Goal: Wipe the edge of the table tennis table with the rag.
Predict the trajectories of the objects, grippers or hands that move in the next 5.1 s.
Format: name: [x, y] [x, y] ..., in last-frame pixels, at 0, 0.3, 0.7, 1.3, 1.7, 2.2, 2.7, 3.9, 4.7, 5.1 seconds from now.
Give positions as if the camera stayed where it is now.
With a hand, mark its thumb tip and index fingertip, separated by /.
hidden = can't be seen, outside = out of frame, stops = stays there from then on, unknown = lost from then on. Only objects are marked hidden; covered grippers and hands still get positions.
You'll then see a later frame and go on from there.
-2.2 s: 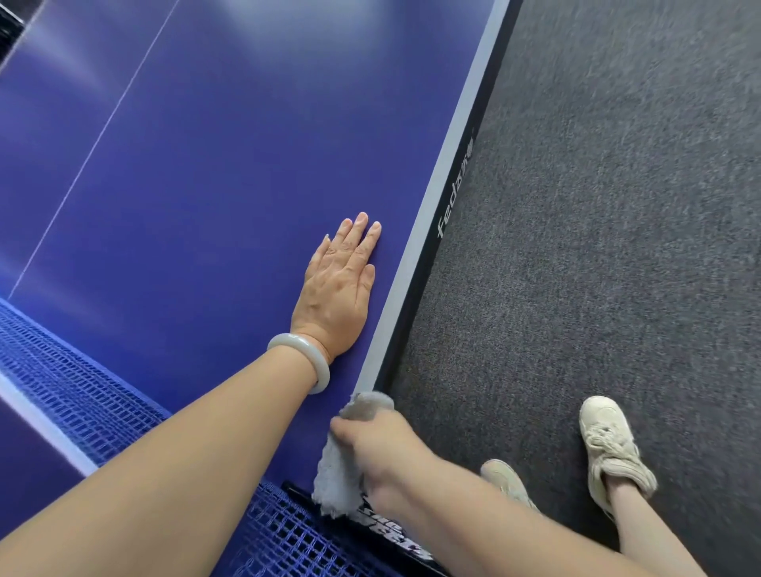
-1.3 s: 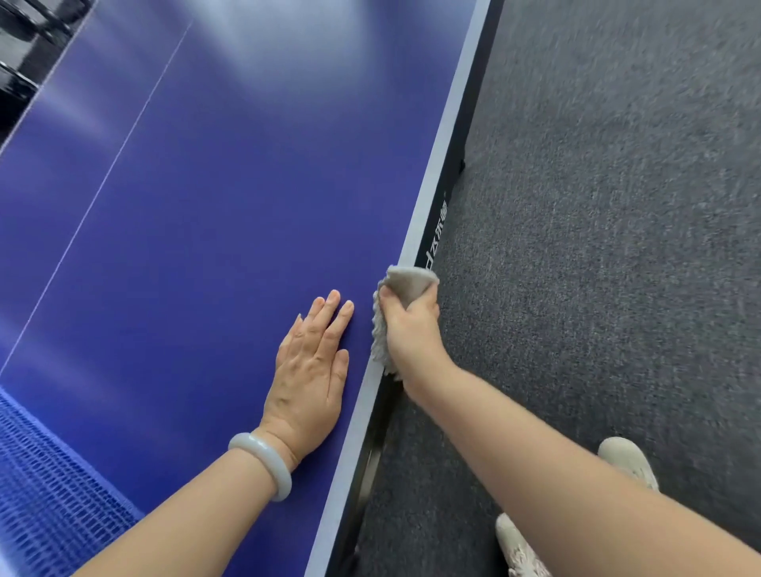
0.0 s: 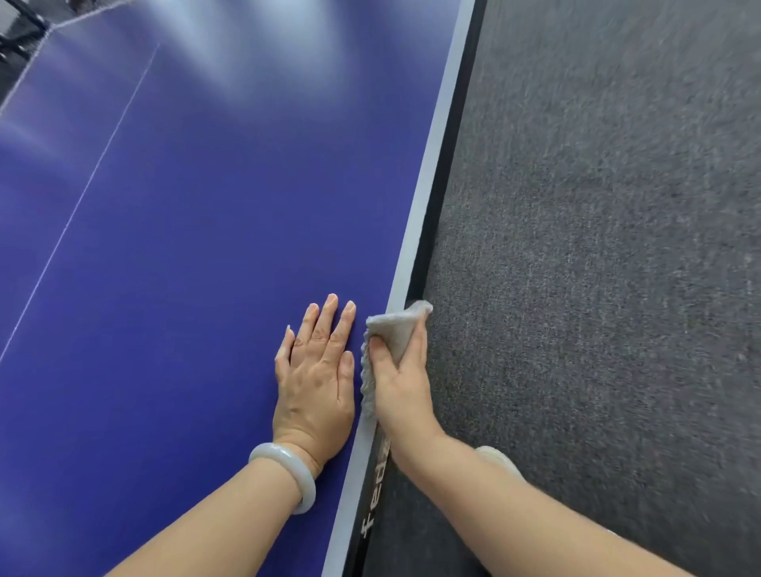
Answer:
grey cleaning rag: [390, 343] [414, 275] [412, 283] [442, 134] [449, 135] [452, 104] [464, 96] [465, 58] outside outside
left hand: [344, 353]/[347, 306] [344, 353]/[347, 306] [360, 251]/[375, 229] [404, 124]/[408, 97] [402, 126]/[407, 99] [405, 129]/[408, 101] [404, 129]/[408, 102] outside [432, 0]/outside [430, 12]/outside
right hand: [370, 331]/[415, 299] [392, 265]/[425, 229] [392, 279]/[435, 235] [465, 97]/[453, 102] [454, 121]/[453, 114] [464, 81]/[467, 84] [476, 54]/[455, 59] [454, 45]/[481, 35] outside outside

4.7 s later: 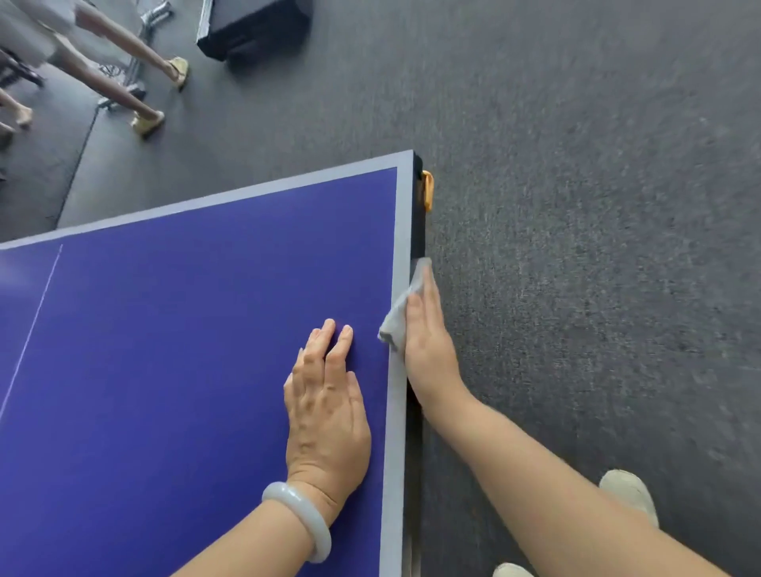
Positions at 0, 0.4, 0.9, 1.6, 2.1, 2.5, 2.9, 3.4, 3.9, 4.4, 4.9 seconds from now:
grey cleaning rag: [402, 312] [393, 241] [396, 230] [399, 190] [394, 289] [397, 400] [403, 294] [413, 526] [400, 449] [393, 554] outside
left hand: [345, 380]/[345, 333] [346, 387]/[347, 334] [347, 378]/[345, 335] [347, 380]/[345, 333] [347, 379]/[345, 334] [345, 380]/[344, 333] [344, 376]/[345, 333] [356, 417]/[349, 378] outside/[321, 556] outside/[321, 560] outside/[323, 561]
right hand: [412, 291]/[426, 258] [399, 232]/[427, 198] [402, 217]/[427, 193] [408, 171]/[432, 157] [399, 266]/[427, 245] [402, 383]/[427, 349] [411, 275]/[408, 276] [412, 472]/[389, 469] [410, 437]/[402, 419] [397, 556]/[429, 492] outside

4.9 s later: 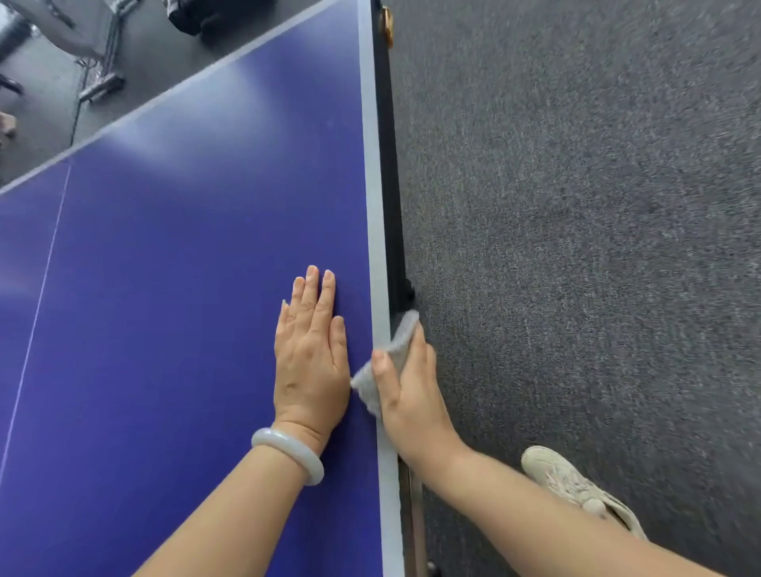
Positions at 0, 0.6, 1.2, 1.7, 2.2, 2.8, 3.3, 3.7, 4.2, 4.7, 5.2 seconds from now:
grey cleaning rag: [383, 365] [387, 374] outside outside outside outside outside outside outside outside outside
left hand: [333, 318]/[324, 276] [333, 420]/[335, 381] outside/[325, 517] outside/[321, 515] outside/[323, 514] outside/[323, 530] outside outside outside outside outside
right hand: [374, 347]/[413, 311] [366, 373]/[400, 339] outside/[423, 560] outside outside outside outside outside outside outside outside

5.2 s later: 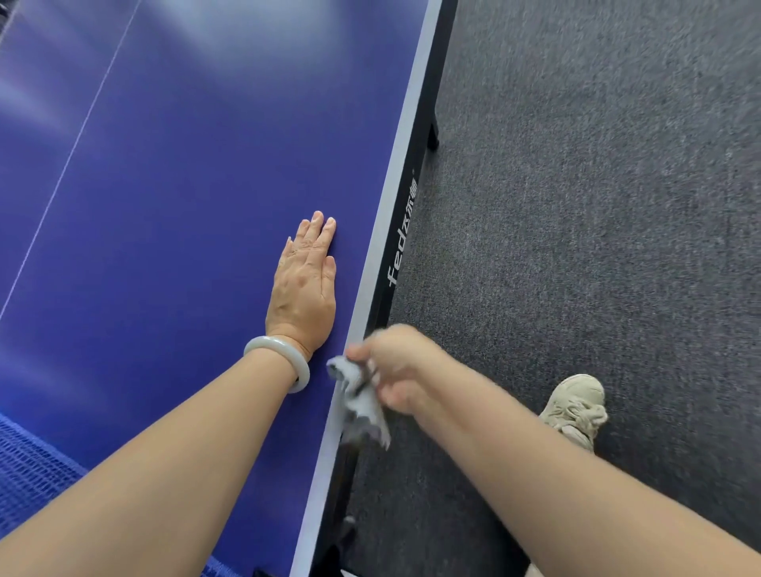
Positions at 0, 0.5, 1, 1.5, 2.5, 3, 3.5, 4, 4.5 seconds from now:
grey cleaning rag: [358, 399] [365, 316] [379, 251] [427, 71] outside outside outside outside outside
left hand: [324, 257]/[328, 220] [324, 258]/[325, 220] [329, 259]/[331, 222] [391, 41]/[384, 12] [392, 2]/outside outside outside outside outside
right hand: [348, 368]/[344, 370] [376, 272]/[387, 272] [376, 222]/[412, 213] [414, 49]/[446, 62] outside outside outside outside outside

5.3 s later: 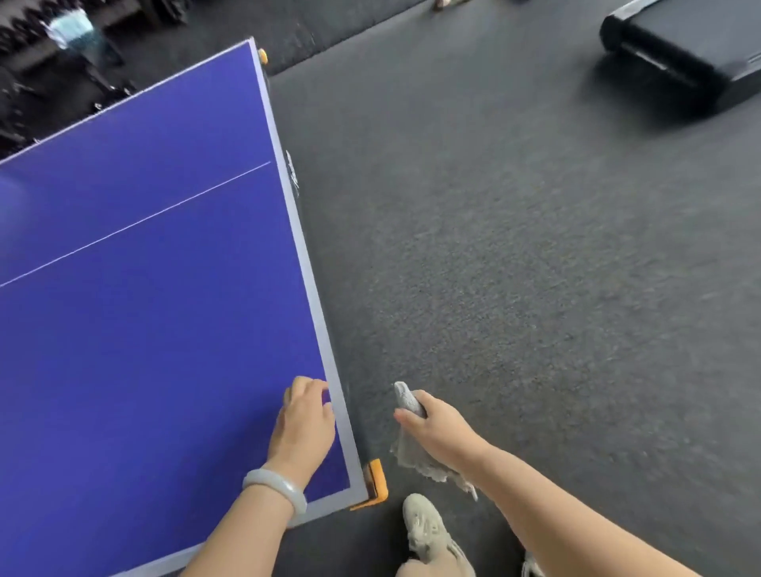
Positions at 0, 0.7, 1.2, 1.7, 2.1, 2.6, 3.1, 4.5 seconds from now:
grey cleaning rag: [416, 440] [339, 382] [330, 355] [331, 368] [327, 354] [331, 350] [325, 315] [311, 265]
left hand: [325, 398]/[324, 383] [302, 359]/[300, 333] [301, 362]/[300, 334] [301, 359]/[300, 332] [301, 361]/[298, 333] [302, 361]/[299, 334] [295, 344]/[305, 331] [281, 250]/[278, 233]
right hand: [397, 407]/[400, 412] [341, 376]/[350, 354] [333, 351]/[342, 332] [332, 370]/[345, 341] [324, 351]/[336, 325] [326, 347]/[333, 324] [311, 314]/[321, 301] [313, 260]/[319, 243]

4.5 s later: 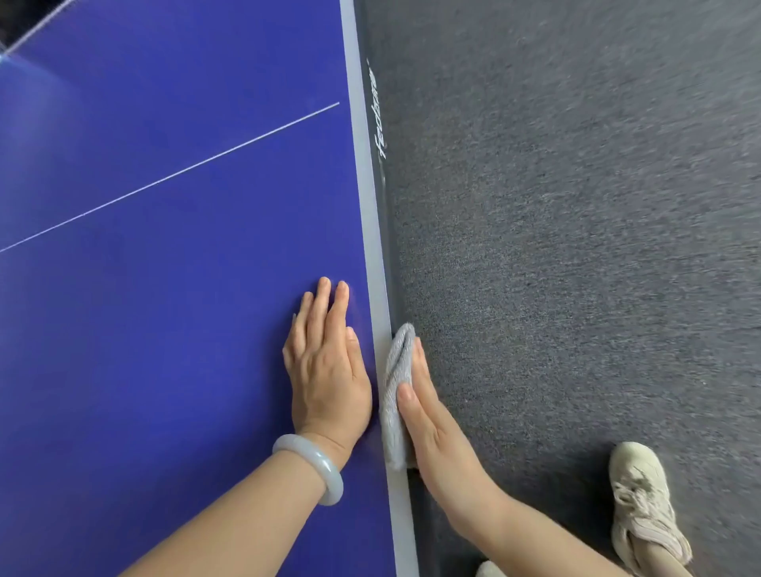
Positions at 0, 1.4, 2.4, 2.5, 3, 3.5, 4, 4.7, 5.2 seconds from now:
grey cleaning rag: [397, 393] [388, 276] [376, 209] [371, 136] [379, 218] [379, 218] [374, 179] [366, 74] [364, 71]
left hand: [342, 331]/[340, 286] [343, 333]/[338, 290] [319, 154]/[308, 125] [320, 155]/[310, 126] [321, 155]/[311, 131] [322, 155]/[312, 132] [321, 146]/[310, 130] [321, 151]/[312, 137] [300, 99]/[307, 97]
right hand: [402, 383]/[417, 334] [381, 256]/[373, 253] [377, 187]/[390, 169] [375, 117]/[384, 115] [377, 208]/[394, 178] [372, 217]/[392, 189] [366, 179]/[386, 151] [348, 64]/[360, 79] [344, 57]/[361, 69]

